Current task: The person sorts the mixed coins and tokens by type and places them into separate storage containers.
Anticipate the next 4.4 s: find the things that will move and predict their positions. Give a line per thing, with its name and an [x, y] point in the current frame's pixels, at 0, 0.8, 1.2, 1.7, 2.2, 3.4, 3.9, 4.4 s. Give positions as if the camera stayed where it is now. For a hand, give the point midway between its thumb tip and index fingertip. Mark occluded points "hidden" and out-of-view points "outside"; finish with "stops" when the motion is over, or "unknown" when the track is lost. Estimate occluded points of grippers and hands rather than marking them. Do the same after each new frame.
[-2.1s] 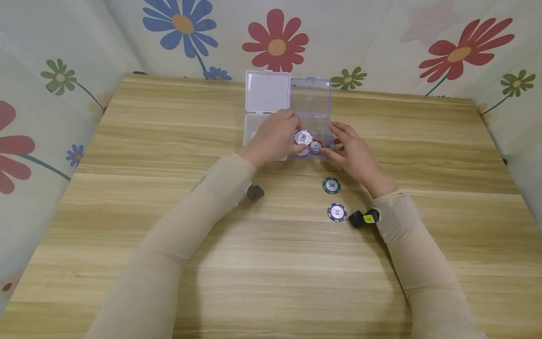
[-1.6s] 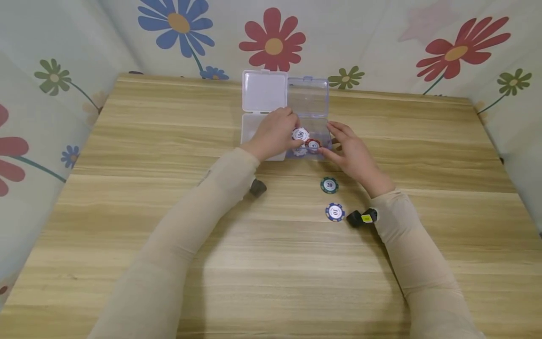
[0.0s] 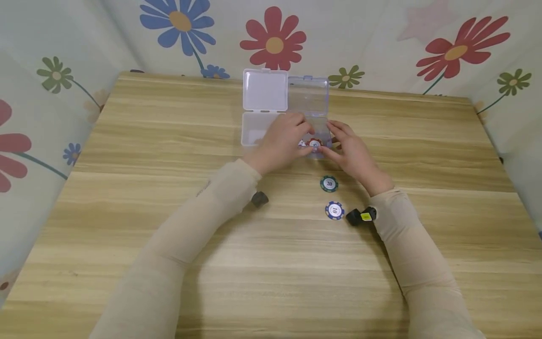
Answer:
blue poker chip: [335, 210] [335, 210] [335, 210] [336, 210] [335, 211] [332, 210] [330, 200] [329, 190]
left hand: [307, 142] [328, 181] [331, 194] [332, 206] [327, 209] [324, 208] [322, 200] [321, 190]

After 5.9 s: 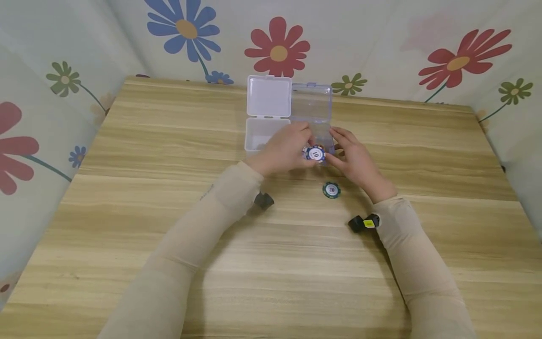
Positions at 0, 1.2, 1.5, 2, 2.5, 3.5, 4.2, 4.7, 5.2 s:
blue poker chip: [316, 153] [311, 138] [309, 141] [308, 145] stops
left hand: [308, 155] [303, 142] [304, 142] [305, 141] [309, 140] [323, 175] [326, 188] stops

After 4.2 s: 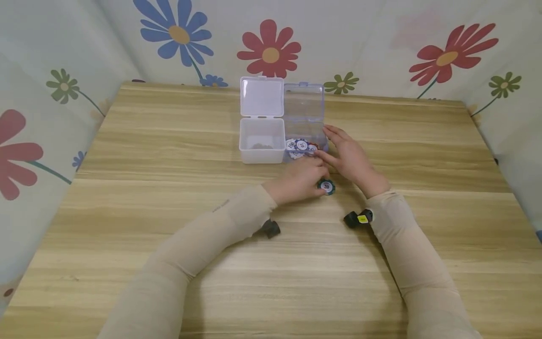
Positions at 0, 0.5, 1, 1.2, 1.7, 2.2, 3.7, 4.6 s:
green poker chip: [327, 187] [326, 187] [327, 187] [326, 188] [323, 189] [320, 188] [312, 166] [307, 142]
left hand: [320, 186] [320, 187] [320, 188] [319, 189] [317, 190] [315, 189] [306, 167] [301, 144]

